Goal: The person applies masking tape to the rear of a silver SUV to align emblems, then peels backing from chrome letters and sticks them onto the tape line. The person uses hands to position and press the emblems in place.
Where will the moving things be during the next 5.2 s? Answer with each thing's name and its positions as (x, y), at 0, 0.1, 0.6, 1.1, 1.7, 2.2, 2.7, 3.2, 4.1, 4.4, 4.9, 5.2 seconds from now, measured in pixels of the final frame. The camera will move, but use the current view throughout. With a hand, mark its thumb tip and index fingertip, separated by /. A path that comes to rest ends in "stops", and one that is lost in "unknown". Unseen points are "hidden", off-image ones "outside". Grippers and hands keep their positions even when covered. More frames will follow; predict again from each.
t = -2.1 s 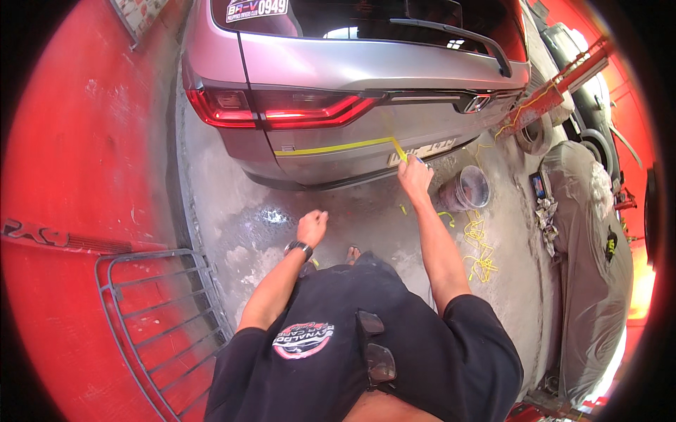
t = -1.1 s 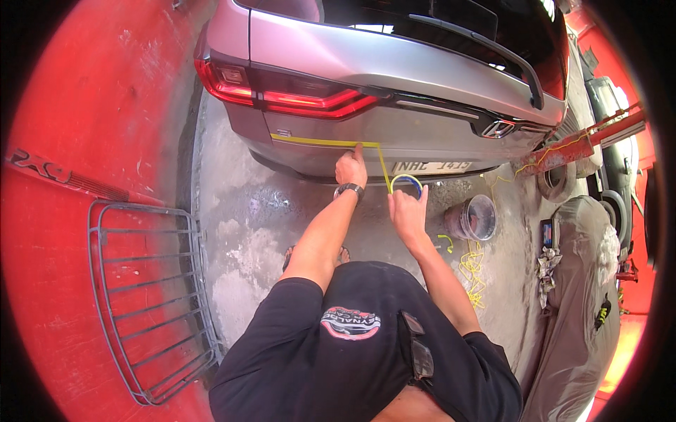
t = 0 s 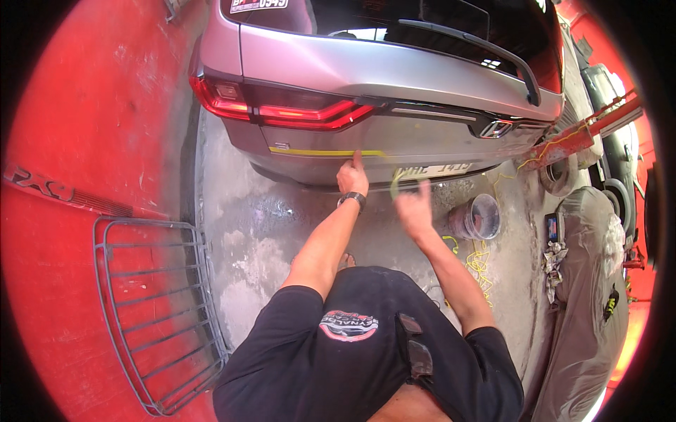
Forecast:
yellow masking tape roll: (408, 188) (400, 217) (494, 150) (509, 34) (521, 50) hidden hidden hidden hidden hidden hidden hidden
chrome emblem letters with red backing: hidden hidden hidden hidden (308, 234) (312, 240) (309, 259) (351, 259) (313, 257) (340, 247) (342, 249) (358, 231)
green utility knife: hidden hidden hidden hidden hidden hidden hidden hidden (355, 307) (355, 307) (359, 313) (360, 291)
left hand: (357, 151)/(359, 168) (358, 151)/(359, 167) (314, 236)/(308, 250) (257, 290)/(265, 302) (283, 209)/(320, 212) (288, 194)/(344, 218) (312, 237)/(334, 252) (343, 264)/(354, 252) (313, 255)/(311, 257) (340, 244)/(340, 248) (342, 247)/(342, 250) (356, 231)/(356, 235)
right hand: (396, 209)/(402, 211) (397, 231)/(400, 231) (483, 159)/(480, 165) (494, 35)/(496, 32) (482, 147)/(481, 143) (312, 260)/(330, 243) (321, 259)/(327, 257) (364, 257)/(354, 255) (343, 303)/(338, 304) (346, 311)/(345, 313) (358, 311)/(364, 311) (378, 307)/(382, 308)

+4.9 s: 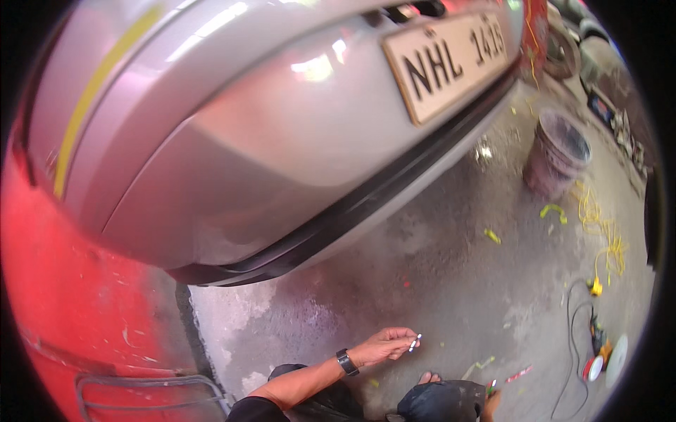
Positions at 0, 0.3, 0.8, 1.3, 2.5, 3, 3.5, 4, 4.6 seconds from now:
chrome emblem letters with red backing: (415, 342) (427, 294) (390, 276) (360, 279) (342, 293) (357, 289) (361, 301) (363, 284) (385, 312)
green utility knife: (491, 391) (482, 373) (421, 270) (378, 286) (359, 298) (377, 299) (387, 304) outside outside
left hand: (414, 338)/(418, 343) (422, 297)/(428, 303) (384, 277)/(395, 275) (356, 279)/(367, 273) (326, 286)/(340, 281) (357, 300)/(359, 294) (358, 301)/(361, 302) (361, 289)/(366, 290) (381, 316)/(389, 317)
right hand: (489, 390)/(497, 384) (516, 369)/(521, 365) (405, 270)/(414, 270) (358, 291)/(371, 287) (359, 299)/(355, 301) (362, 300)/(365, 302) (376, 301)/(379, 301) outside outside

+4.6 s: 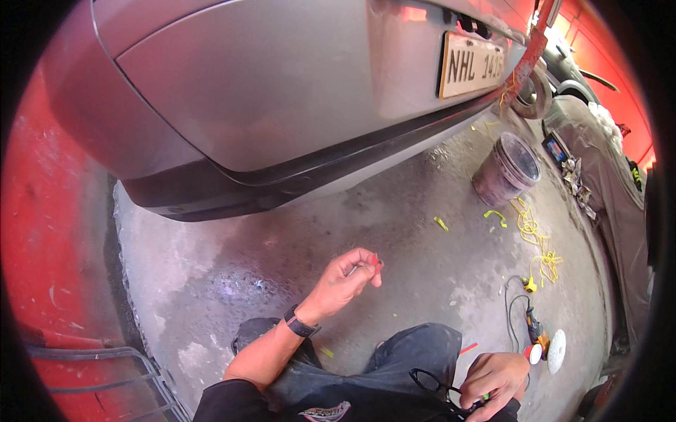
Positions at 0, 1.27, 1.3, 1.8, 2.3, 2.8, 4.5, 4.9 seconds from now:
chrome emblem letters with red backing: (375, 263) (337, 249) (331, 241) (343, 226) (355, 216) (334, 217) hidden (316, 235)
green utility knife: (486, 400) (430, 291) (434, 287) (472, 291) (480, 278) (491, 288) (500, 338) (486, 330)
black-framed eyeglasses: (444, 390) (381, 302) (381, 297) (407, 280) (416, 267) (415, 277) hidden hidden
left hand: (373, 266)/(377, 268) (338, 248)/(344, 251) (337, 248)/(343, 250) (344, 233)/(348, 228) (354, 222)/(359, 216) (341, 223)/(342, 210) outside (317, 238)/(323, 238)
right hand: outside/(462, 419) (418, 279)/(420, 281) (421, 279)/(423, 281) (454, 276)/(462, 276) (464, 264)/(470, 270) (474, 265)/(478, 270) (539, 408)/(518, 396) (566, 366)/(536, 358)

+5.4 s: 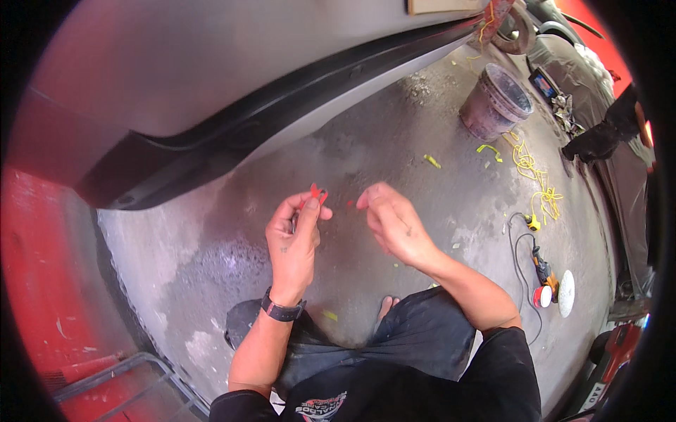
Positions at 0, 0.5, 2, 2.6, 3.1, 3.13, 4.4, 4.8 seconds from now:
chrome emblem letters with red backing: (317, 195) (325, 203) (331, 205) (333, 206) (330, 205) (330, 205) (335, 205) (345, 204)
green utility knife: (415, 231) (358, 198) (356, 205) (357, 203) (358, 204) (357, 204) (372, 202) (384, 201)
left hand: (311, 200)/(317, 194) (325, 203)/(328, 200) (333, 206)/(337, 204) (334, 205)/(337, 204) (330, 204)/(336, 203) (331, 203)/(336, 202) (317, 201)/(341, 195) (340, 211)/(352, 198)
right hand: (373, 189)/(360, 206) (359, 201)/(353, 198) (356, 207)/(351, 208) (357, 207)/(354, 209) (355, 211)/(353, 210) (355, 211)/(353, 211) (367, 219)/(355, 192) (363, 201)/(364, 191)

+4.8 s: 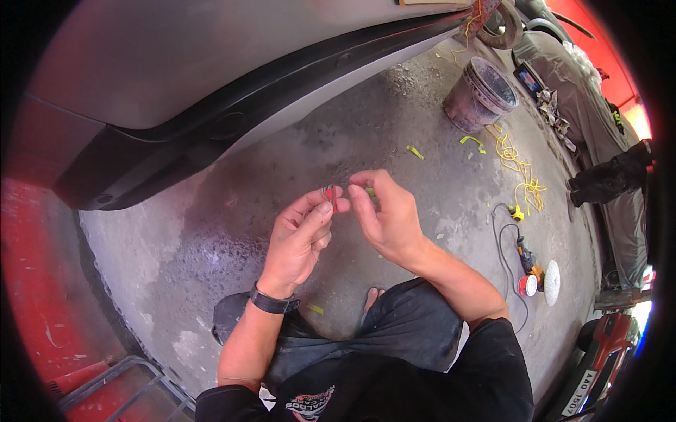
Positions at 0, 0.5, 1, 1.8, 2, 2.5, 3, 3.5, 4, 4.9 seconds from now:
chrome emblem letters with red backing: (330, 196) (329, 200) (330, 201) (338, 204) (333, 201) (336, 204) (337, 210) (318, 198) (323, 209) (323, 201)
green utility knife: (371, 193) (368, 200) (368, 200) (367, 201) (367, 203) (365, 208) (365, 212) (381, 209) (350, 224) (361, 201)
left hand: (325, 204)/(337, 190) (330, 210)/(328, 192) (331, 212)/(329, 194) (332, 215)/(338, 200) (329, 210)/(334, 195) (323, 203)/(338, 200) (329, 213)/(342, 207) (295, 193)/(324, 184) (307, 199)/(322, 197) (329, 215)/(312, 185)
right hand: (349, 194)/(350, 183) (342, 200)/(343, 208) (343, 200)/(343, 207) (349, 204)/(351, 210) (343, 204)/(347, 208) (346, 208)/(348, 209) (346, 219)/(347, 217) (355, 211)/(359, 215) (331, 218)/(337, 213) (356, 201)/(345, 209)

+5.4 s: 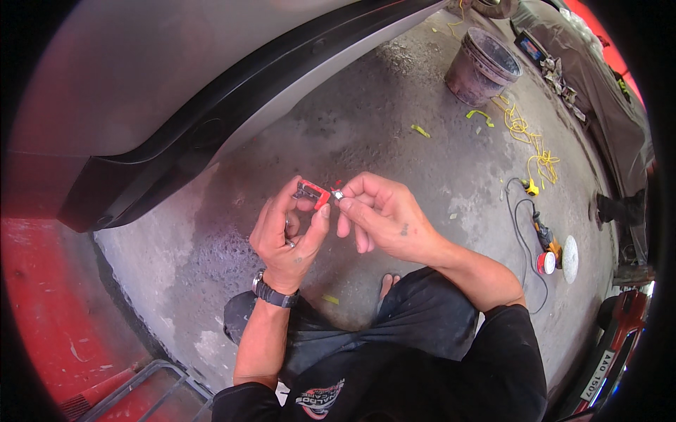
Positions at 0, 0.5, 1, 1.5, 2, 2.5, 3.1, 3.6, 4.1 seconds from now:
right hand: (344, 200)/(339, 206) (342, 200)/(338, 207) (341, 200)/(338, 207) (342, 201)/(338, 208) (343, 207)/(342, 209) (349, 204)/(347, 191) (345, 204)/(342, 212) (346, 204)/(343, 212) unknown

